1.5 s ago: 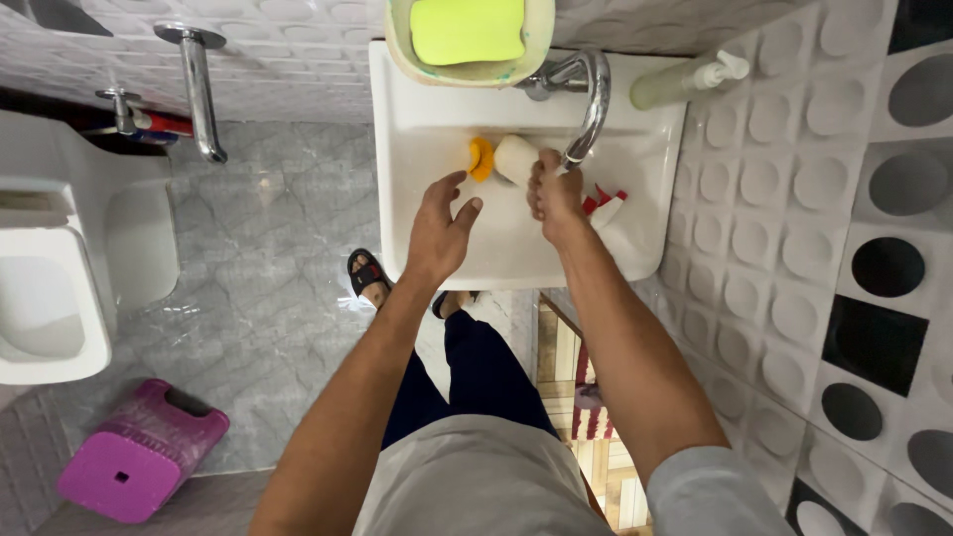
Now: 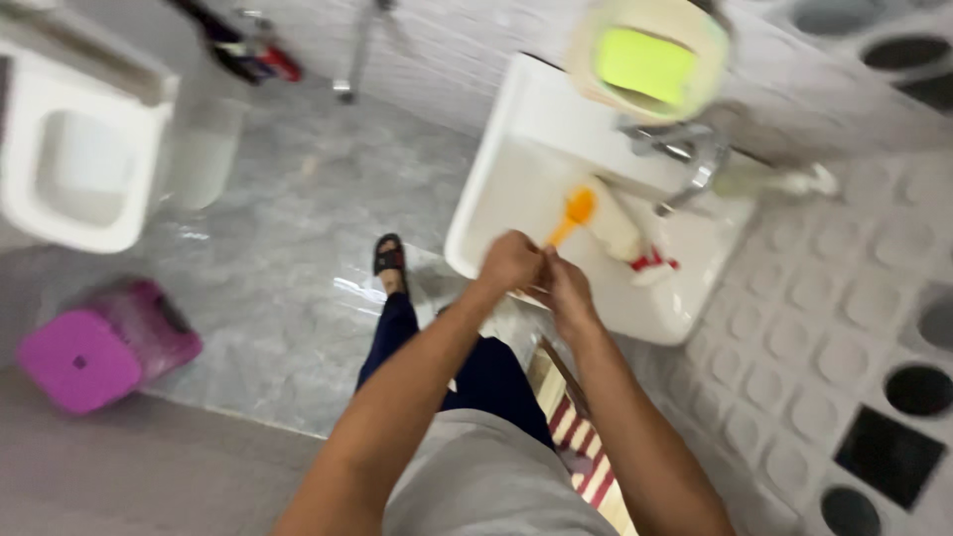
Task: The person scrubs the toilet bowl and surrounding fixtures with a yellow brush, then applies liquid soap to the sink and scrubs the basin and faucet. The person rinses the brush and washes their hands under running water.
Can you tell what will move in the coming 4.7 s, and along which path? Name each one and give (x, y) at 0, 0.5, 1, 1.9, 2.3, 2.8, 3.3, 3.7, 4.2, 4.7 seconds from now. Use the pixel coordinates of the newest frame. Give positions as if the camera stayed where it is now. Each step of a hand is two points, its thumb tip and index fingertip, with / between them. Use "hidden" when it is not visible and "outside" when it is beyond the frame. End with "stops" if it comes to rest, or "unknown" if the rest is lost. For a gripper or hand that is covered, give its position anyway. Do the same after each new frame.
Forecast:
yellow scrub brush: (572, 217) (472, 237) (305, 234) (133, 268) (18, 248) outside outside outside outside outside
left hand: (539, 257)/(531, 265) (372, 291)/(365, 276) (214, 370)/(215, 357) (75, 423)/(61, 404) (19, 390)/(7, 368) outside outside outside outside outside
right hand: (552, 253)/(533, 261) (530, 255)/(536, 252) (377, 246)/(391, 244) (223, 274)/(235, 265) (128, 259)/(138, 250) (72, 233)/(86, 224) (10, 193)/(4, 168) outside outside (58, 131)/(60, 111)

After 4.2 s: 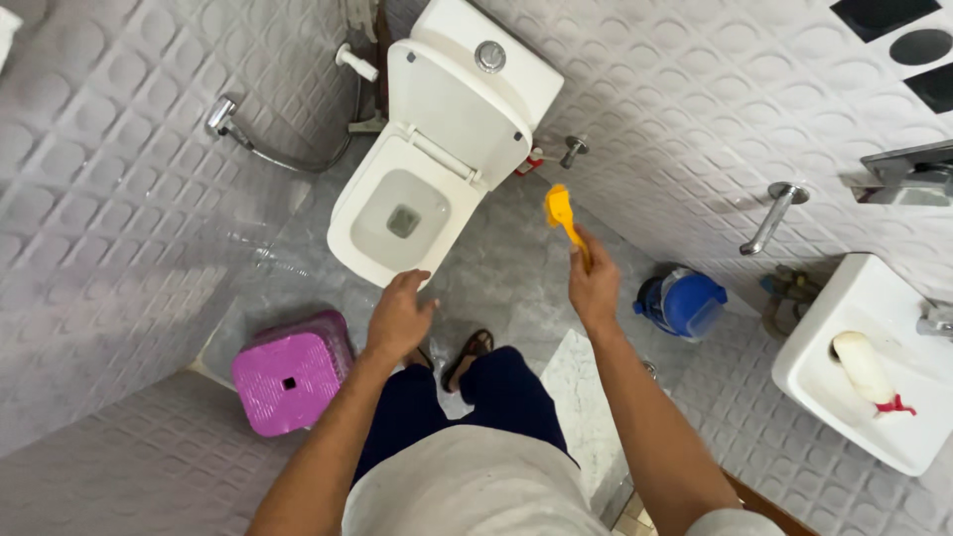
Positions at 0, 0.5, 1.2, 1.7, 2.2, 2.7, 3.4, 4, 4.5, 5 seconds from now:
yellow scrub brush: (563, 216) (573, 180) (599, 185) (616, 179) (615, 194) (608, 227) (633, 188) (553, 185) (527, 202) (517, 176)
left hand: (435, 302)/(426, 273) (482, 292)/(469, 267) (555, 284)/(542, 262) (573, 265)/(564, 244) (581, 262)/(573, 241) (582, 266)/(574, 245) (568, 262)/(558, 242) (475, 253)/(464, 232) (426, 292)/(415, 273) (447, 255)/(442, 239)
right hand: (575, 245)/(579, 224) (590, 202)/(588, 183) (612, 203)/(609, 189) (623, 198)/(623, 183) (625, 227)/(625, 211) (625, 257)/(622, 240) (640, 221)/(638, 205) (565, 208)/(565, 194) (539, 229)/(539, 221) (527, 190)/(527, 178)

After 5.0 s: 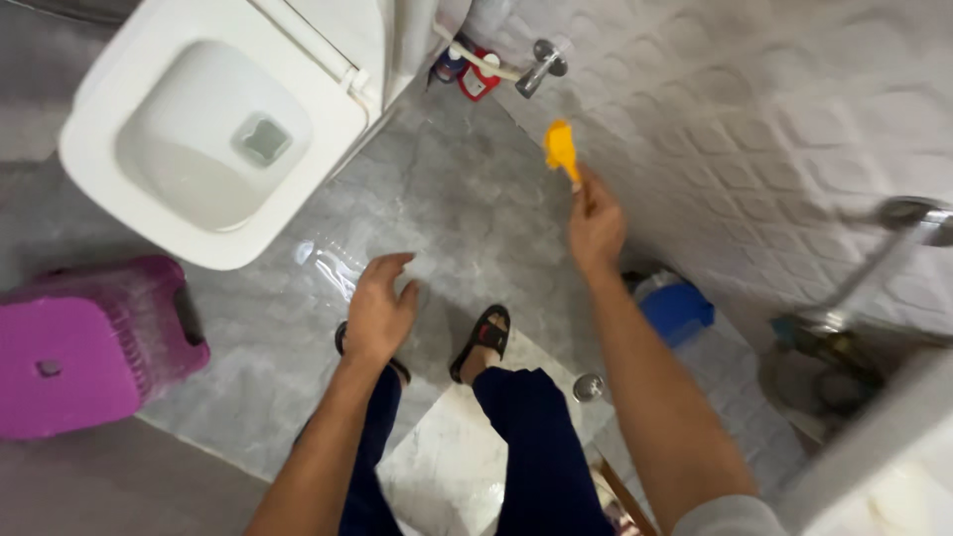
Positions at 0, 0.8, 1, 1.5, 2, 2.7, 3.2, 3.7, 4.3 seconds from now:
yellow scrub brush: (563, 152) (508, 137) (515, 146) (521, 153) (523, 154) (511, 152) stops
left hand: (414, 281)/(410, 251) (520, 154)/(526, 160) (522, 153)/(525, 161) (533, 162)/(524, 168) (530, 162)/(525, 166) (529, 159)/(521, 163) (527, 159)/(519, 164) (522, 158)/(515, 161) (523, 155)/(514, 157)
right hand: (578, 181)/(580, 160) (525, 135)/(533, 125) (534, 145)/(536, 135) (544, 152)/(545, 143) (538, 150)/(538, 139) stops

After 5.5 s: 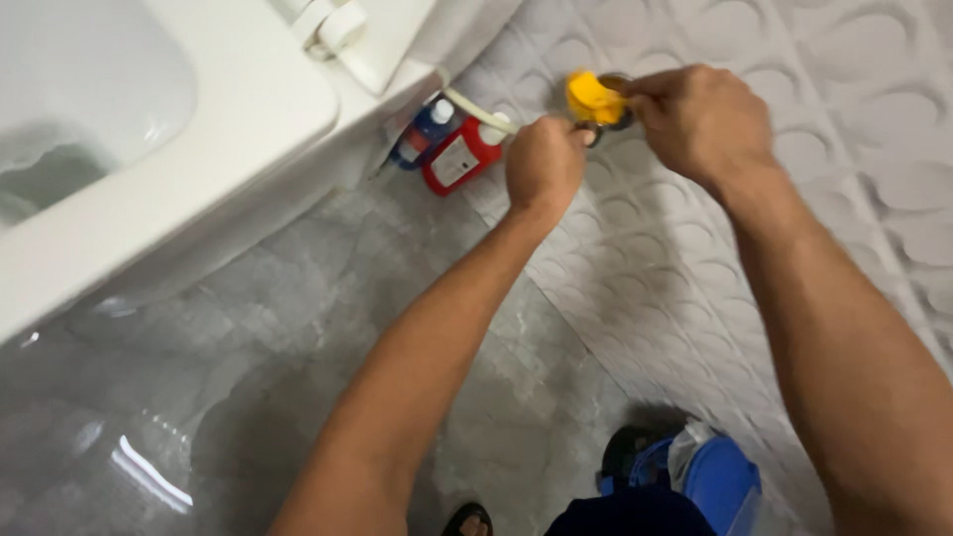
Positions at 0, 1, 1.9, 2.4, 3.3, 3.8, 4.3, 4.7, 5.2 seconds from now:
yellow scrub brush: (597, 98) (612, 90) (613, 152) (633, 148) (616, 105) (603, 125) (630, 165) (675, 167) (618, 236)
left hand: (593, 120)/(573, 132) (600, 131)/(581, 136) (602, 126)/(584, 123) (598, 135)/(586, 131) (599, 129)/(584, 123) (587, 129)/(585, 116) (580, 132)/(579, 111) (562, 140)/(565, 106) (547, 144)/(558, 94)
right hand: (641, 91)/(631, 80) (654, 136)/(650, 115) (638, 206)/(645, 182) (629, 182)/(632, 198) (622, 174)/(599, 203) (610, 175)/(592, 209) (629, 209)/(630, 226) (643, 228)/(638, 243) (639, 262)/(641, 268)

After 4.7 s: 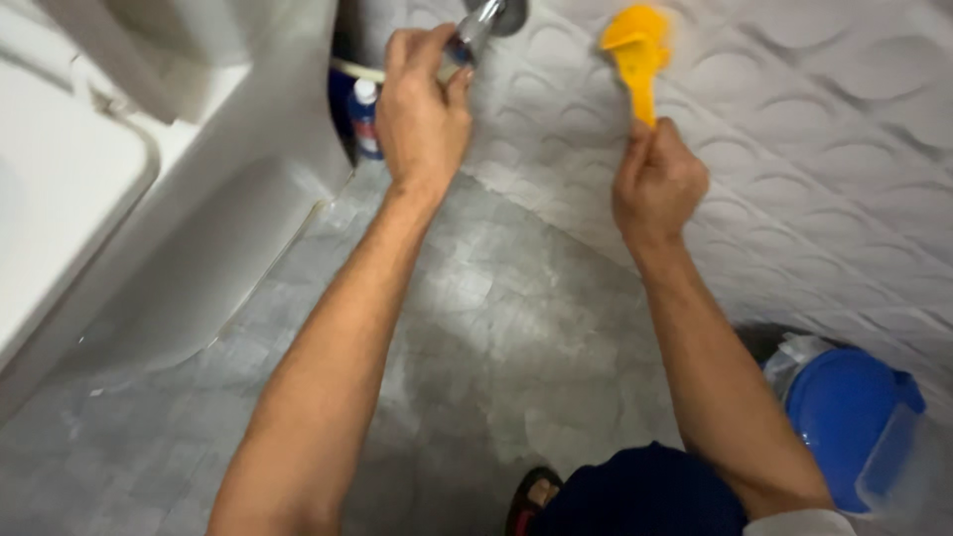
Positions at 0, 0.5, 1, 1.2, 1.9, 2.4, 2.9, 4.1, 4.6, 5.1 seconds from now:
yellow scrub brush: (637, 57) (606, 165) (647, 177) (677, 165) (528, 174) (453, 174) (484, 224) (484, 93) (500, 73) (521, 75)
left hand: (470, 79)/(453, 36) (456, 91)/(434, 24) (439, 178)/(442, 126) (446, 194)/(456, 146) (400, 221)/(404, 184) (382, 184)/(366, 145) (408, 173)/(391, 131) (479, 139)/(475, 109) (507, 131)/(505, 102) (500, 129)/(496, 112)
right hand: (623, 146)/(626, 166) (639, 187)/(647, 194) (663, 214)/(666, 228) (659, 233)/(658, 246) (533, 235)/(544, 246) (476, 204)/(497, 212) (500, 245)/(511, 242) (533, 111)/(522, 92) (524, 92)/(512, 74) (564, 105)/(549, 80)

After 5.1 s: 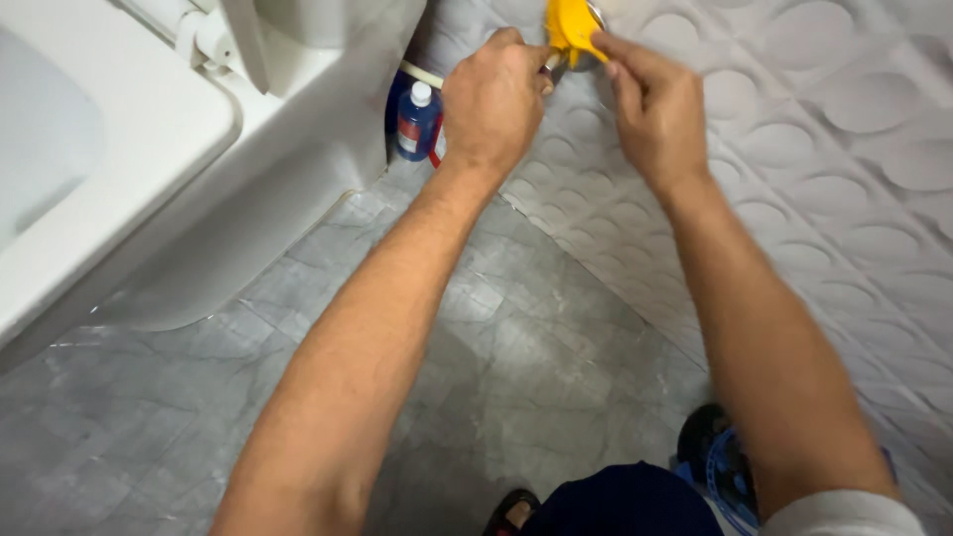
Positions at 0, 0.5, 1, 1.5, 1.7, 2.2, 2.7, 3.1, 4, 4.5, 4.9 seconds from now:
yellow scrub brush: (575, 30) (584, 57) (571, 83) (574, 106) (551, 128) (520, 97) (567, 135) (548, 46) (569, 139) (521, 136) (414, 146)
left hand: (546, 81)/(546, 64) (540, 84)/(536, 74) (540, 76)/(541, 51) (502, 69)/(515, 46) (472, 88)/(488, 64) (473, 94)/(483, 78) (488, 94)/(489, 70) (516, 72)/(511, 66) (471, 141)/(469, 126) (497, 190)/(467, 191) (426, 227)/(393, 212)
right hand: (611, 62)/(599, 37) (602, 108)/(600, 79) (590, 141)/(582, 115) (588, 167)/(588, 136) (564, 181)/(573, 148) (541, 164)/(553, 134) (580, 184)/(590, 156) (578, 90)/(573, 56) (596, 175)/(587, 140) (550, 171)/(541, 140) (450, 170)/(440, 140)

